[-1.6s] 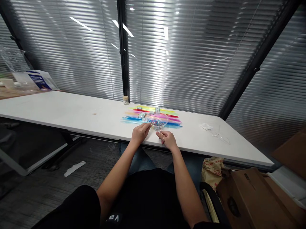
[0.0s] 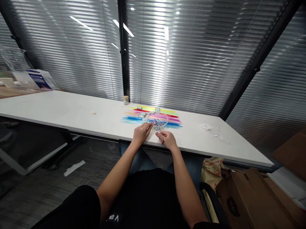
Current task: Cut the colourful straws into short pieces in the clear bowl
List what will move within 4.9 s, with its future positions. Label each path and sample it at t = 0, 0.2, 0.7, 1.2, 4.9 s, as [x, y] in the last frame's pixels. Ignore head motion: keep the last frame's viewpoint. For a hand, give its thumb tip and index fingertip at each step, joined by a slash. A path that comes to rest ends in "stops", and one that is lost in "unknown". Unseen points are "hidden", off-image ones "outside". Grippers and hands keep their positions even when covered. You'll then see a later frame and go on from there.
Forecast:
red-handled scissors: [161, 133] [160, 133] [159, 134] [159, 133] [183, 113]
left hand: [152, 126]/[152, 124] [152, 126]/[152, 125] [153, 127]/[154, 125] [153, 127]/[153, 124] [157, 110]/[160, 108]
right hand: [156, 133]/[162, 142] [155, 133]/[162, 142] [154, 134]/[162, 143] [154, 134]/[162, 142] [175, 113]/[174, 114]

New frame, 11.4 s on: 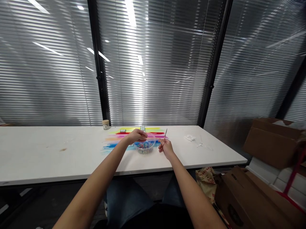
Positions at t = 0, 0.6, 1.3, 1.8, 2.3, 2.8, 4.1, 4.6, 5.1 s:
red-handled scissors: [164, 138] [165, 138] [177, 134] [164, 133] [164, 136] [166, 136] [156, 134] [180, 126] [177, 125]
left hand: [148, 140]/[147, 137] [148, 141]/[148, 139] [146, 143]/[147, 142] [146, 147]/[148, 146] [145, 136]/[145, 135] [125, 137]/[126, 135] [135, 140]/[136, 139] [135, 138]/[137, 136] [129, 138]/[127, 130]
right hand: [159, 138]/[159, 142] [159, 138]/[159, 141] [172, 133]/[170, 134] [167, 138]/[164, 137] [165, 140]/[164, 140] [168, 141]/[166, 140] [160, 135]/[157, 135] [183, 128]/[180, 127] [177, 127]/[175, 126]

